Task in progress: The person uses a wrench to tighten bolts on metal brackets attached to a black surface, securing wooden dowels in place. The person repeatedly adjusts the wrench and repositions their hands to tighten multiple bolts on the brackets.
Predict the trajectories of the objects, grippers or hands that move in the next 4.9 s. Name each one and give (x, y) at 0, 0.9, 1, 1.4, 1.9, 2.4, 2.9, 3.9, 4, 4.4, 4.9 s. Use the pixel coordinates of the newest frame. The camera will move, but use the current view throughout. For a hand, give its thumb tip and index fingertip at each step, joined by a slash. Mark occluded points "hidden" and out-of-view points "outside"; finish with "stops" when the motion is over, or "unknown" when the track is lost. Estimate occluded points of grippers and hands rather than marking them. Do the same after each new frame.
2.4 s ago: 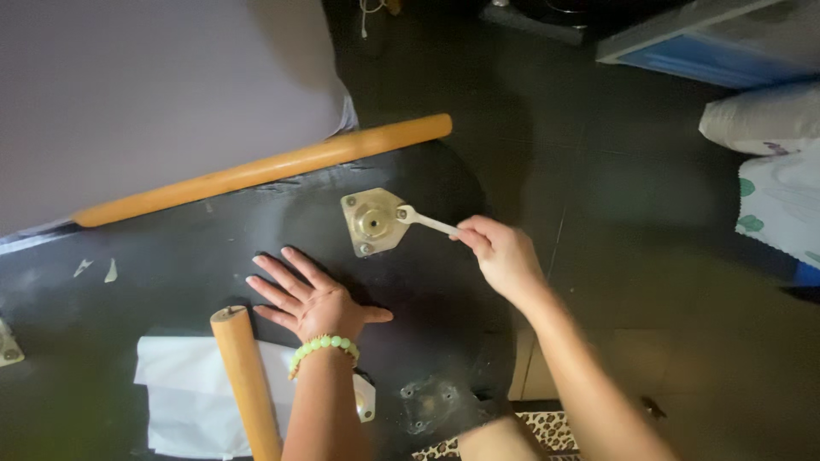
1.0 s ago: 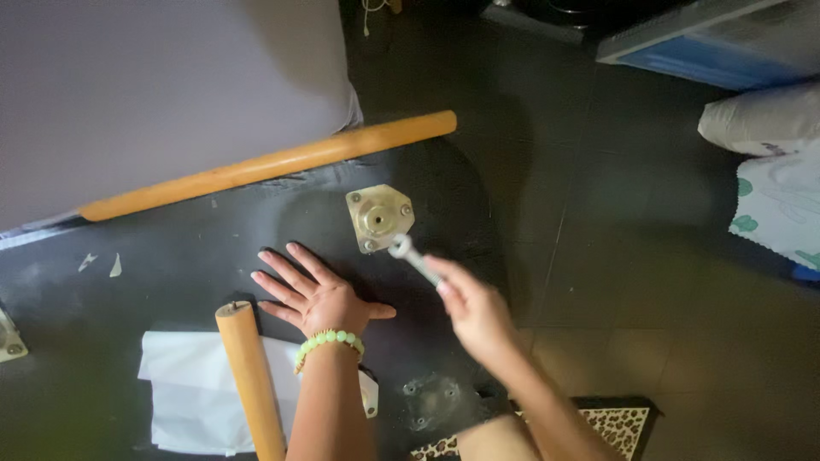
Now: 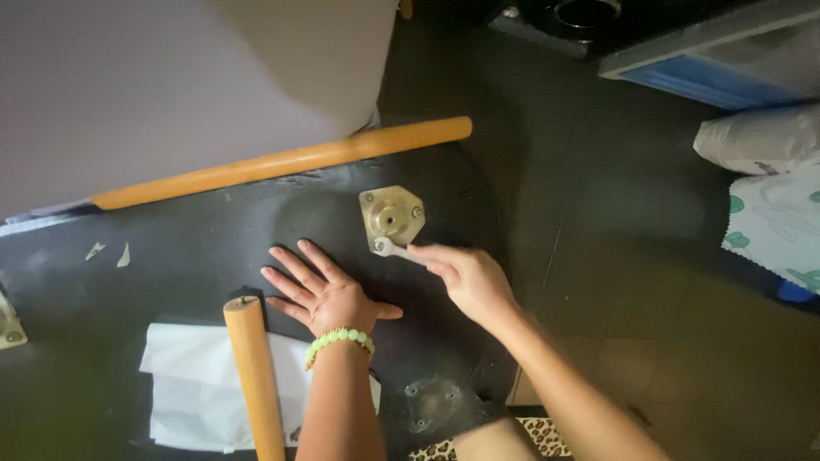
silver open-end wrench: (413, 256) (414, 268) (414, 268) (408, 270) (415, 252) (423, 252) (410, 249) (375, 229) (371, 227) (354, 218) (340, 239)
left hand: (406, 309)/(294, 243) (403, 309)/(297, 240) (405, 309)/(296, 241) (405, 308)/(296, 241) (408, 307)/(297, 241) (405, 308)/(300, 242) (407, 307)/(299, 241) (412, 306)/(304, 241) (411, 306)/(303, 241) (356, 253)/(312, 231) (357, 253)/(309, 232)
right hand: (429, 260)/(413, 246) (427, 284)/(418, 259) (426, 285)/(416, 260) (421, 287)/(413, 261) (440, 258)/(416, 246) (448, 270)/(427, 249) (436, 264)/(416, 246) (393, 228)/(401, 230) (383, 229)/(388, 230) (354, 256)/(363, 236) (370, 275)/(379, 251)

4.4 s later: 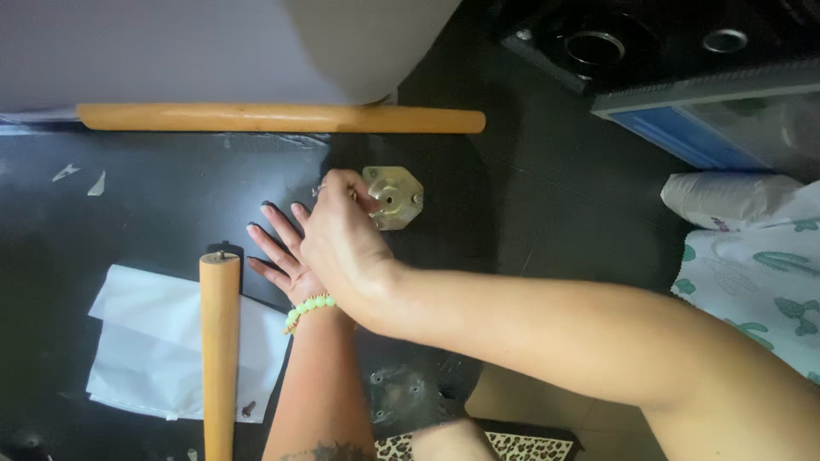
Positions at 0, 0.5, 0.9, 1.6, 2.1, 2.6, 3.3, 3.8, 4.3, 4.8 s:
silver open-end wrench: (354, 196) (335, 215) (355, 220) (358, 227) (372, 243) (369, 243) (366, 229) (365, 236) (363, 242) (361, 249)
left hand: (337, 238)/(296, 207) (338, 238)/(293, 208) (339, 237)/(294, 208) (342, 230)/(292, 197) (373, 295)/(284, 208) (328, 267)/(290, 205) (328, 271)/(290, 206) (319, 266)/(289, 204) (338, 240)/(289, 206) (372, 296)/(283, 220)
right hand: (347, 234)/(358, 216) (359, 256)/(373, 234) (350, 257)/(356, 241) (352, 265)/(354, 250) (387, 272)/(389, 254) (394, 259)/(382, 244) (395, 233)/(394, 229) (374, 232)/(376, 229) (347, 269)/(357, 256) (371, 299)/(376, 261)

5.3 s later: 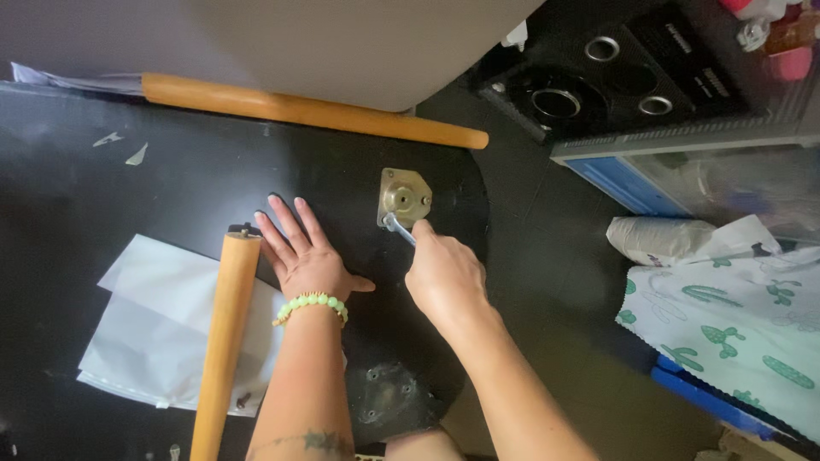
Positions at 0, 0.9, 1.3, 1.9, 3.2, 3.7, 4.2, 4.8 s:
silver open-end wrench: (406, 234) (415, 232) (420, 257) (416, 257) (416, 244) (402, 226) (411, 217) (379, 215)
right hand: (425, 259)/(427, 232) (432, 242)/(427, 234) (444, 274)/(431, 281) (433, 280)/(428, 276) (431, 261)/(423, 241) (434, 259)/(422, 238) (437, 217)/(437, 229) (396, 196)/(401, 199)

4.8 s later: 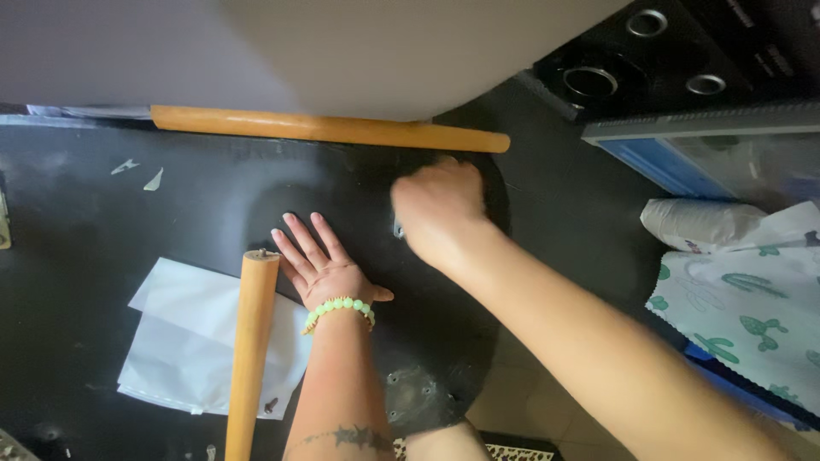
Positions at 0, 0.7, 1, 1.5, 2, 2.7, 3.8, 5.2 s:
silver open-end wrench: (398, 228) (394, 243) (393, 250) (405, 265) (443, 245) (436, 219) (386, 250) (442, 218)
left hand: (394, 298)/(307, 215) (354, 246)/(311, 212) (356, 251)/(309, 210) (386, 290)/(304, 215) (394, 293)/(306, 213) (393, 294)/(305, 210) (346, 251)/(309, 209) (395, 295)/(304, 213)
right hand: (416, 208)/(421, 210) (358, 278)/(362, 261) (360, 280)/(372, 281) (390, 318)/(396, 279) (465, 261)/(459, 250) (454, 208)/(466, 218) (356, 278)/(358, 265) (470, 204)/(468, 207)

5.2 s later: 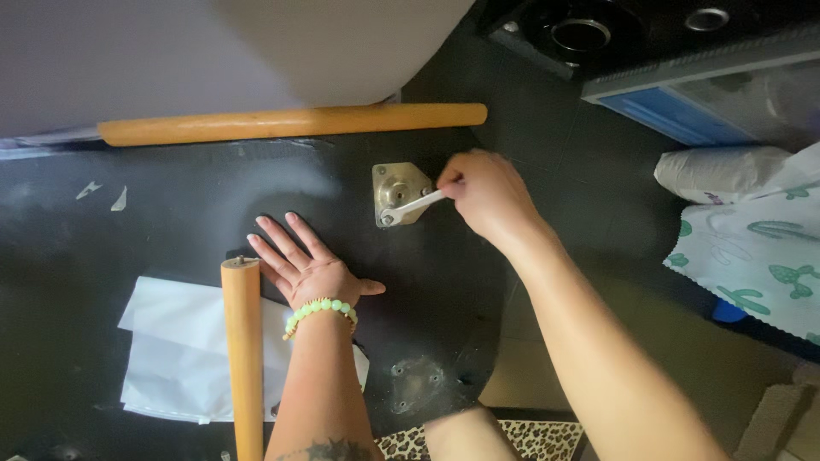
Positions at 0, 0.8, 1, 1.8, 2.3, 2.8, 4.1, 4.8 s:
silver open-end wrench: (423, 201) (388, 123) (391, 122) (363, 210) (369, 200) (368, 229) (384, 256) (432, 228)
left hand: (386, 286)/(281, 215) (387, 285)/(282, 215) (387, 286)/(283, 214) (337, 250)/(287, 208) (320, 238)/(279, 213) (320, 246)/(282, 212) (379, 271)/(282, 206) (383, 280)/(284, 196)
right hand: (450, 183)/(450, 186) (381, 185)/(384, 173) (389, 185)/(394, 184) (338, 198)/(346, 194) (273, 151)/(285, 161) (276, 264)/(283, 254) (367, 302)/(393, 251) (448, 228)/(450, 223)

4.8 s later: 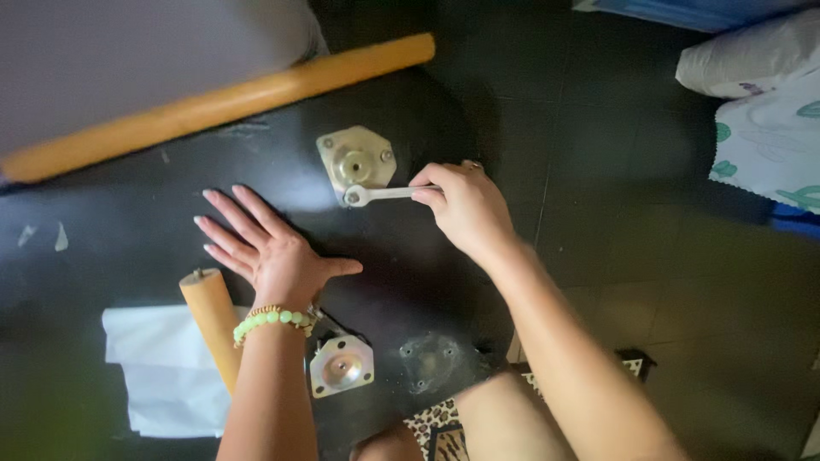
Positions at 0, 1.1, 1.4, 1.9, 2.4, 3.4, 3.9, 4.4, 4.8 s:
silver open-end wrench: (397, 193) (358, 167) (346, 162) (291, 186) (293, 189) (312, 243) (349, 230) (394, 204) (391, 168)
left hand: (361, 261)/(229, 193) (356, 270)/(223, 192) (355, 275)/(222, 195) (344, 272)/(241, 188) (357, 276)/(290, 198) (292, 220)/(247, 182) (323, 258)/(265, 183) (358, 292)/(259, 185) (355, 299)/(259, 189)
right hand: (415, 189)/(418, 183) (358, 156)/(337, 91) (342, 140)/(332, 85) (264, 221)/(257, 192) (193, 197)/(196, 181) (254, 279)/(237, 209) (316, 291)/(307, 273) (411, 224)/(408, 202) (419, 160)/(409, 157)

